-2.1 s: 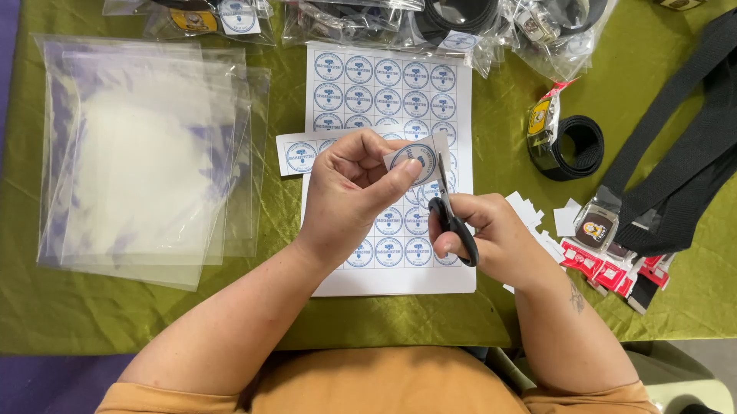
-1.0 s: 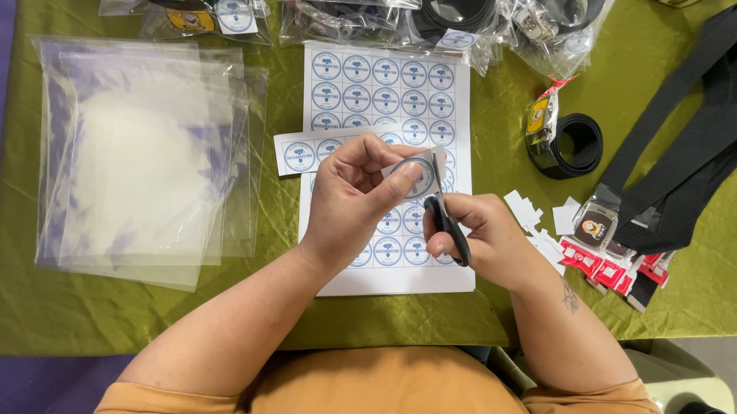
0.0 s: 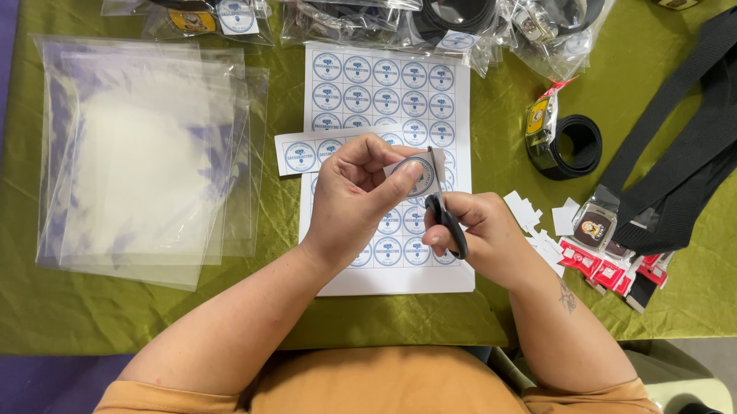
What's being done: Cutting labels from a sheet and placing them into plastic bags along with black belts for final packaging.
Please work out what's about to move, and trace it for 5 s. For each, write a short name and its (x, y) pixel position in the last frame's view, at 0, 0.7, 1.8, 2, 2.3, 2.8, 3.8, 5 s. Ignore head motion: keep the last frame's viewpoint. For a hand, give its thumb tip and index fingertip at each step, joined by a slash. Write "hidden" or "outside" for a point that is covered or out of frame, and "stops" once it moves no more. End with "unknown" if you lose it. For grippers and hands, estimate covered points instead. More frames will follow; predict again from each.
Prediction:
black-handled scissors: (441, 207) (491, 171) (470, 175) (479, 165) (476, 158) (467, 159) (507, 161) (438, 215)
strip of round blue labels: (328, 149) (328, 149) (328, 149) (377, 155) (377, 162) (400, 175) (398, 151) (391, 166)
single round blue logo label: (413, 174) (432, 193) (443, 192) (443, 192) (443, 192) (443, 192) (443, 192) hidden
left hand: (416, 170)/(405, 170) (445, 194)/(446, 173) (404, 159)/(410, 135) (365, 175)/(354, 131) (362, 176)/(360, 137) (383, 164)/(390, 153) (410, 150)/(410, 155) (427, 194)/(416, 162)
right hand: (420, 234)/(431, 238) (450, 194)/(457, 178) (457, 192)/(460, 182) (459, 181)/(463, 173) (452, 171)/(458, 158) (436, 175)/(445, 150) (455, 173)/(470, 152) (431, 263)/(399, 217)

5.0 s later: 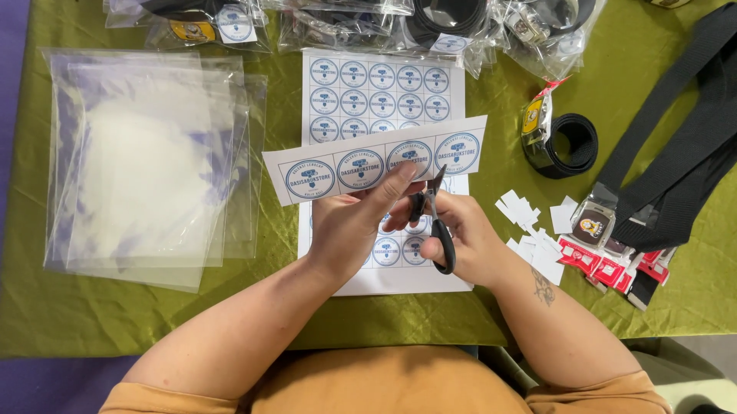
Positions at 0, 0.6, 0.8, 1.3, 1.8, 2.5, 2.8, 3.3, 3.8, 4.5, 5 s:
black-handled scissors: (432, 213) (432, 213) (432, 212) (428, 211) (427, 210) (425, 210) (425, 212) (430, 209) (438, 206) (499, 171) (498, 156)
strip of round blue labels: (378, 162) (376, 162) (376, 162) (373, 162) (372, 160) (368, 165) (370, 168) (376, 170) (367, 179) (349, 147) (337, 133)
single round blue logo label: hidden hidden hidden hidden hidden hidden hidden hidden (463, 159) (432, 147) (447, 155)
left hand: (420, 192)/(410, 162) (413, 185)/(399, 147) (417, 181)/(402, 141) (413, 180)/(400, 140) (408, 187)/(401, 158) (400, 174)/(381, 137) (398, 182)/(380, 147) (407, 179)/(389, 147) (420, 194)/(406, 160) (409, 150)/(406, 147) (427, 166)/(422, 154)
right hand: (424, 259)/(395, 216) (420, 254)/(398, 219) (419, 254)/(398, 223) (409, 244)/(400, 228) (402, 236)/(401, 233) (399, 238)/(402, 237) (402, 242)/(401, 236) (405, 234)/(406, 232) (411, 228)/(412, 231) (456, 181)/(454, 171) (454, 160)/(463, 160)

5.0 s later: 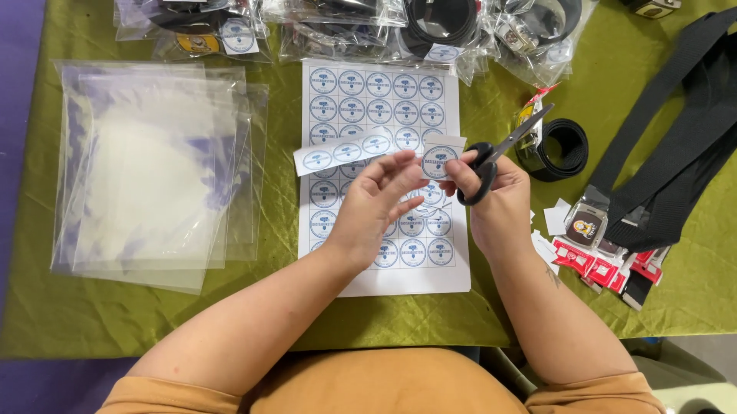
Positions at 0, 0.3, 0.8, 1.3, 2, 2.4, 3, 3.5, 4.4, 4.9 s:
black-handled scissors: (489, 159) (461, 171) (432, 197) (418, 212) (418, 211) (419, 209) (420, 208) (424, 207) (475, 173) (517, 189)
single round blue logo label: (441, 159) (415, 164) (376, 142) (388, 156) (391, 158) (390, 158) (391, 159) (397, 165) (406, 170) (415, 179)
left hand: (421, 168)/(417, 158) (405, 160)/(399, 158) (385, 141)/(382, 148) (392, 162)/(388, 166) (397, 164)/(394, 167) (396, 164)/(393, 164) (397, 166)/(395, 164) (404, 169)/(398, 173) (418, 170)/(409, 178) (425, 183)/(421, 183)
right hand: (447, 163)/(456, 163) (420, 184)/(429, 182) (408, 226)/(405, 213) (406, 249)/(396, 225) (406, 249)/(401, 232) (403, 243)/(404, 238) (398, 235)/(408, 241) (402, 235)/(409, 237) (431, 184)/(438, 170) (504, 206)/(528, 223)

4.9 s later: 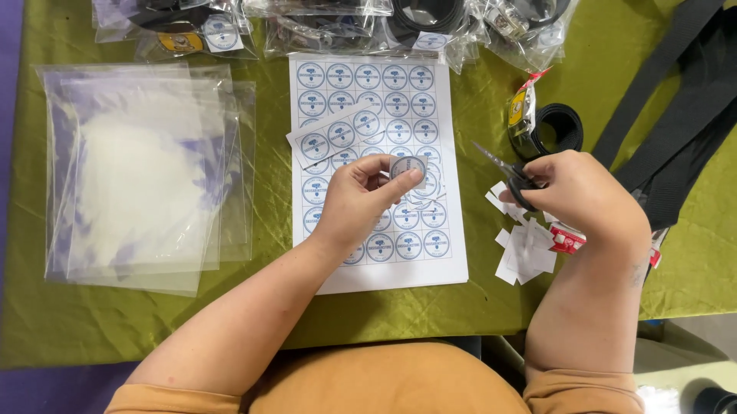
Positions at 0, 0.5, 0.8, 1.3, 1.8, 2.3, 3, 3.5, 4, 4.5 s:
black-handled scissors: (512, 177) (457, 165) (439, 175) (459, 146) (511, 132) (418, 196) (416, 209) (415, 206) stops
strip of round blue labels: (336, 131) (336, 131) (347, 129) (368, 141) (429, 131) (318, 110) (377, 149) stops
single round blue logo label: (408, 171) (423, 170) (415, 193) stops
left hand: (418, 176)/(415, 176) (418, 170)/(415, 151) (356, 161)/(324, 115) (353, 154)/(358, 130) (422, 203)/(410, 140) (337, 125)/(351, 123) (398, 159)/(398, 146) (402, 161)/(397, 141) (405, 167)/(396, 135) (397, 158)/(398, 129)
right hand: (500, 196)/(525, 212) (432, 183)/(436, 177) (446, 199)/(450, 187) (428, 163)/(439, 147) (468, 139)/(482, 141) (391, 217)/(396, 203) (404, 251)/(387, 217) (403, 249)/(385, 217) (404, 247)/(388, 221) (392, 235)/(393, 230)

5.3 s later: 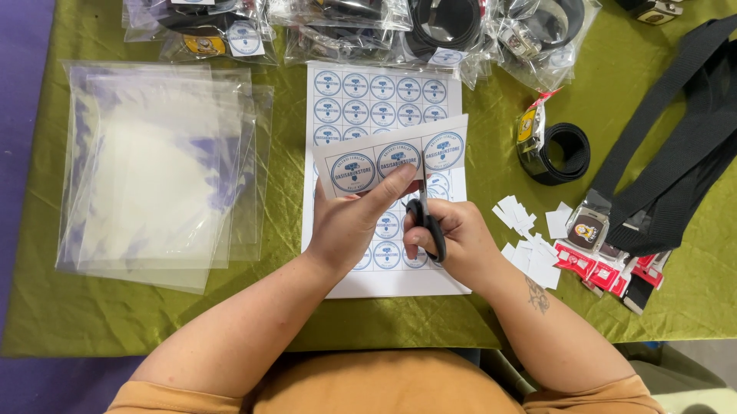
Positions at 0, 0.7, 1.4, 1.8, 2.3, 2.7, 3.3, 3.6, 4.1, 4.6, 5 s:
black-handled scissors: (424, 210) (429, 207) (432, 204) (489, 165) (492, 153) (474, 164) (460, 172) (427, 209) stops
strip of round blue labels: (393, 158) (394, 163) (387, 164) (380, 149) (329, 133) stops
single round blue logo label: hidden (451, 153) (455, 161) (430, 147) (439, 154) (425, 155) (407, 159) (383, 144) (400, 161) stops
left hand: (420, 177)/(413, 145) (424, 182)/(414, 151) (421, 179)/(413, 163) (414, 162)/(404, 151) (374, 135)/(385, 154) (421, 170)/(416, 170) (412, 159)/(406, 162) (384, 143)/(369, 156) (396, 160)/(386, 169) stops
right hand: (398, 232)/(405, 239) (402, 227)/(407, 234) (405, 219)/(411, 232) (443, 172)/(447, 167) (453, 156)/(458, 156) (431, 172)/(438, 171) (425, 188)/(426, 187) (420, 249)/(404, 228) (419, 248)/(407, 228) (417, 246)/(410, 233) (413, 242)/(411, 239)

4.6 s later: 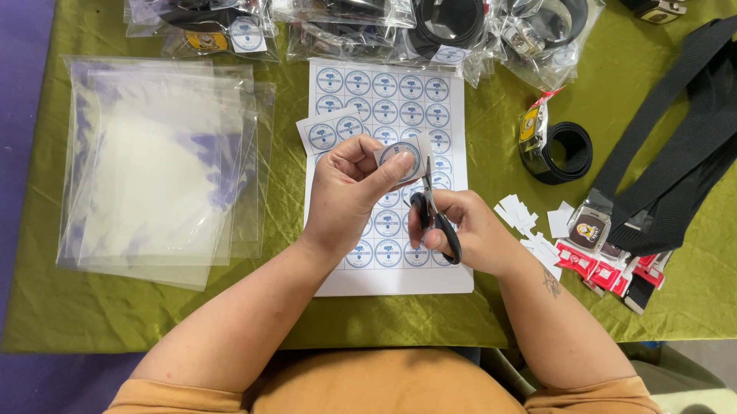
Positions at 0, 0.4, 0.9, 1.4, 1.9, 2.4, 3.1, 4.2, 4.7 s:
black-handled scissors: (431, 208) (431, 207) (430, 206) (430, 205) (434, 204) (434, 203) (480, 181) (459, 174) (464, 168)
single round blue logo label: (403, 159) (402, 160) (402, 159) (402, 159) (407, 166) (409, 169) (432, 192) (429, 199) (429, 199)
left hand: (400, 160)/(390, 169) (399, 160)/(389, 169) (396, 161)/(386, 170) (398, 163)/(387, 169) (409, 166)/(395, 173) (414, 169)/(402, 176) (443, 195)/(433, 194) (408, 169)/(407, 150) (344, 159)/(318, 120)
right hand: (420, 244)/(412, 232) (416, 240)/(414, 237) (412, 235)/(419, 237) (410, 232)/(419, 236) (413, 232)/(421, 236) (413, 230)/(420, 235) (441, 196)/(447, 184) (441, 195)/(447, 189) (448, 184)/(455, 177)

